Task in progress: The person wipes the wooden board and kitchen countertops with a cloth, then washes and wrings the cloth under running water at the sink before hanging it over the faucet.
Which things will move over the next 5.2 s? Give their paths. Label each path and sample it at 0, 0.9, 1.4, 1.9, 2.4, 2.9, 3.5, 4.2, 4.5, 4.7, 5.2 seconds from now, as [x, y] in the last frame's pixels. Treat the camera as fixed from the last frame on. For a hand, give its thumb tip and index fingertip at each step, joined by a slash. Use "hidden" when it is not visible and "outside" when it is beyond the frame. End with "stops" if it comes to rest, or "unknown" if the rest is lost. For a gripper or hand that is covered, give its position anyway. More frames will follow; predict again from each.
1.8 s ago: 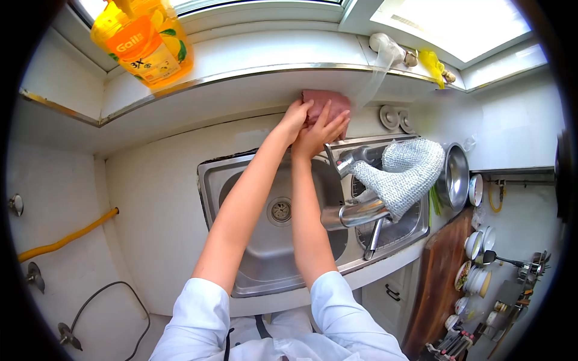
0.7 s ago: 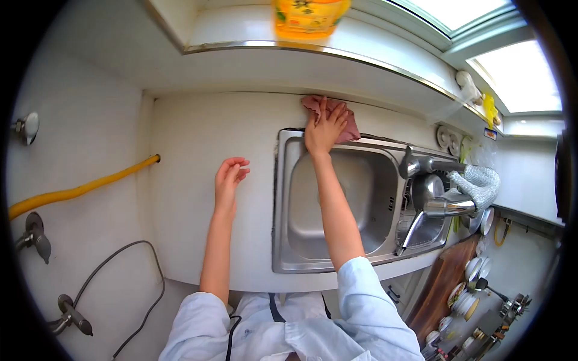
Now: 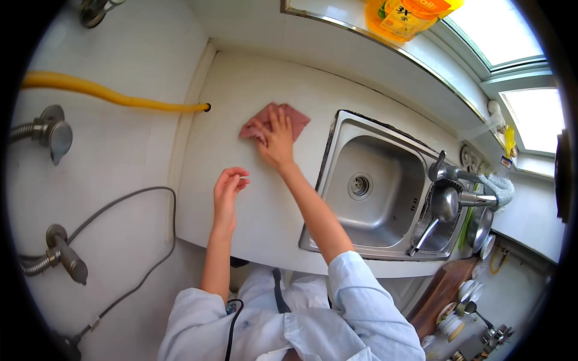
pink cloth: [275, 124] [313, 97] [230, 199] [247, 173] [256, 197] [290, 232] [280, 212] [204, 159] [276, 204] [307, 154] [310, 112]
left hand: [237, 175]/[243, 172] [232, 186]/[238, 182] [225, 176]/[233, 171] [226, 181]/[234, 177] [257, 190]/[264, 186] [280, 217]/[287, 213] [271, 259]/[277, 255] [213, 233]/[220, 228] [237, 216]/[244, 213] [252, 212]/[259, 209] [246, 195]/[253, 194]
right hand: [261, 139]/[254, 120] [312, 102]/[316, 90] [229, 207]/[220, 190] [236, 199]/[224, 188] [259, 211]/[246, 199] [287, 251]/[273, 244] [280, 221]/[267, 210] [191, 171]/[190, 156] [280, 217]/[262, 206] [297, 170]/[292, 153] [297, 117]/[298, 99]

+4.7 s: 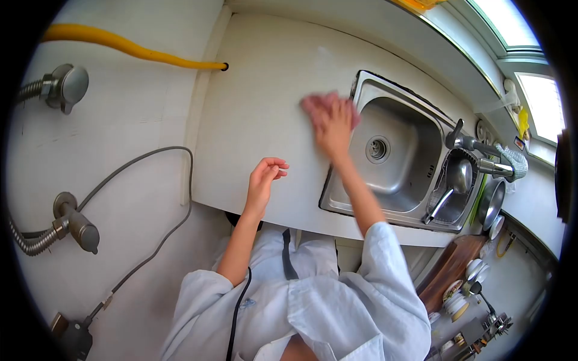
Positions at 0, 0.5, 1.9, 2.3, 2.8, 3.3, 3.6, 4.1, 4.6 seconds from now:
pink cloth: [330, 111] [331, 70] [417, 239] [389, 234] [444, 243] [437, 239] [434, 247] [369, 337] [338, 355]
left hand: [275, 167]/[283, 165] [268, 151]/[275, 150] [388, 255]/[391, 252] [408, 257]/[409, 255] [435, 245]/[433, 246] [430, 253]/[429, 253] [427, 268]/[426, 267] [387, 335]/[385, 335] [349, 359]/[347, 359]
right hand: [319, 127]/[315, 110] [318, 75]/[319, 57] [405, 243]/[414, 234] [380, 240]/[387, 228] [437, 242]/[446, 237] [430, 245]/[435, 238] [430, 245]/[436, 242] [367, 342]/[372, 336] [334, 358]/[339, 355]

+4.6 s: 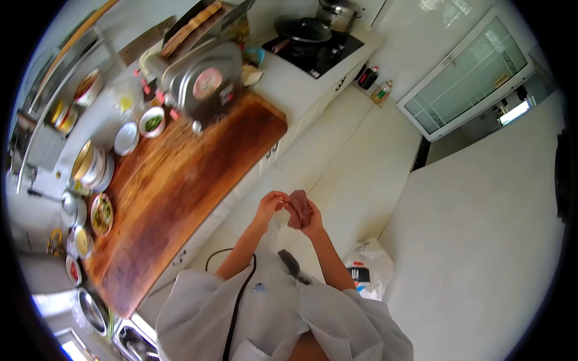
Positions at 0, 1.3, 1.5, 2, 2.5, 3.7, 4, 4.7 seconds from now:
pink cloth: [299, 208] [269, 81] [266, 89] [274, 86] [295, 105] [307, 81] [290, 84] [282, 69]
left hand: [280, 197]/[286, 196] [291, 95]/[292, 94] [294, 101]/[295, 100] [300, 100]/[301, 99] [321, 103]/[320, 102] [305, 96]/[307, 95] [309, 89]/[310, 89] [314, 80]/[315, 80]
right hand: [311, 198]/[298, 195] [267, 89]/[260, 83] [264, 96]/[258, 93] [273, 93]/[267, 86] [304, 112]/[295, 112] [312, 88]/[304, 83] [296, 92]/[288, 88] [280, 73]/[275, 68]

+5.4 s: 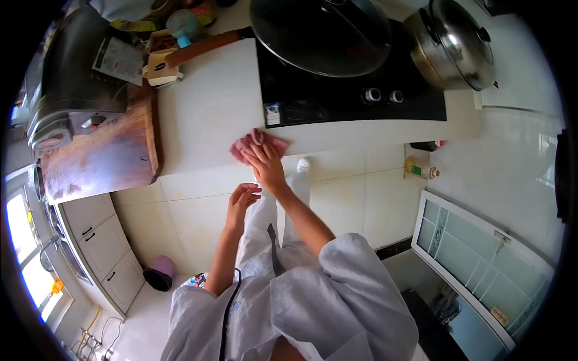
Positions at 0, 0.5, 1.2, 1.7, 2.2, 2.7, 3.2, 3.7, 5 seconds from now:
pink cloth: [258, 147] [366, 135] [445, 126] [458, 123] [477, 105] [464, 74] [457, 49] [454, 43] [422, 105]
left hand: [250, 189]/[256, 188] [325, 174]/[329, 172] [415, 153]/[417, 153] [449, 128]/[450, 129] [462, 119]/[462, 120] [469, 114]/[468, 114] [465, 100]/[465, 101] [462, 98]/[461, 100] [410, 128]/[413, 128]
right hand: [254, 164]/[245, 151] [357, 137]/[363, 124] [439, 129]/[439, 120] [453, 124]/[456, 118] [473, 107]/[475, 99] [462, 78]/[461, 71] [454, 51]/[453, 43] [451, 46]/[451, 37] [420, 117]/[420, 101]

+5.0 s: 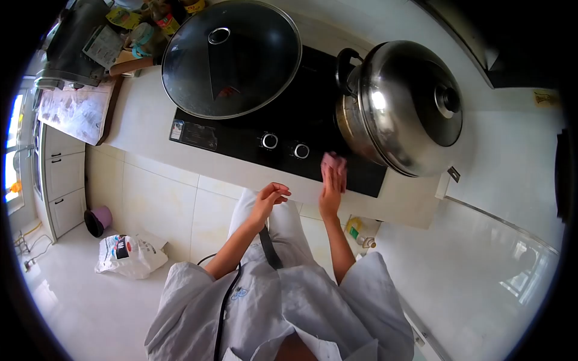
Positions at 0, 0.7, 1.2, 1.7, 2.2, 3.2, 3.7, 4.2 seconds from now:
pink cloth: [334, 171] [296, 100] [270, 117] [316, 141] [280, 158] [303, 98] [230, 139] [134, 139]
left hand: [281, 190]/[287, 190] [266, 185]/[273, 185] [262, 190]/[268, 191] [261, 195]/[268, 196] [257, 195]/[264, 196] [249, 202]/[256, 200] [206, 207]/[212, 203] [118, 209]/[121, 205]
right hand: [328, 182]/[332, 166] [287, 110]/[276, 101] [272, 125]/[257, 121] [318, 157]/[310, 146] [277, 169]/[274, 153] [299, 113]/[303, 97] [232, 159]/[228, 141] [141, 147]/[131, 140]

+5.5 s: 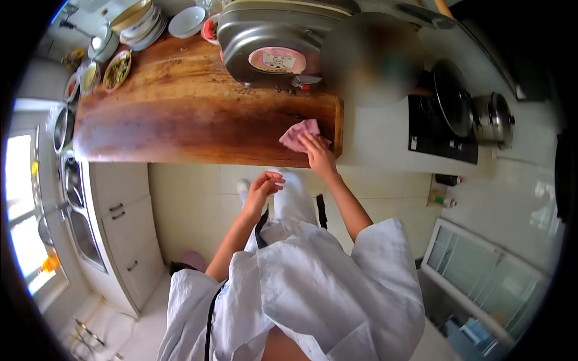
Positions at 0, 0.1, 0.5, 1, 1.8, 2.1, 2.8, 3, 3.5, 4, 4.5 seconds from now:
pink cloth: [302, 136] [302, 129] [291, 139] [235, 133] [106, 148] [73, 210] [68, 243] [69, 238] [62, 245] [65, 245] [68, 242]
left hand: [273, 180]/[279, 178] [263, 185]/[271, 184] [227, 185]/[234, 185] [183, 152]/[189, 152] [85, 181]/[87, 176] [69, 215]/[75, 205] [68, 250]/[69, 246] [66, 242]/[69, 240] [61, 250]/[61, 245] [62, 250]/[62, 245] [64, 244]/[66, 242]
right hand: [310, 149]/[301, 136] [302, 142]/[298, 127] [293, 154]/[290, 136] [242, 149]/[232, 135] [107, 152]/[105, 146] [71, 202]/[70, 208] [65, 236]/[65, 235] [65, 230]/[65, 226] [61, 228]/[61, 226] [62, 238]/[63, 235] [63, 240]/[66, 242]

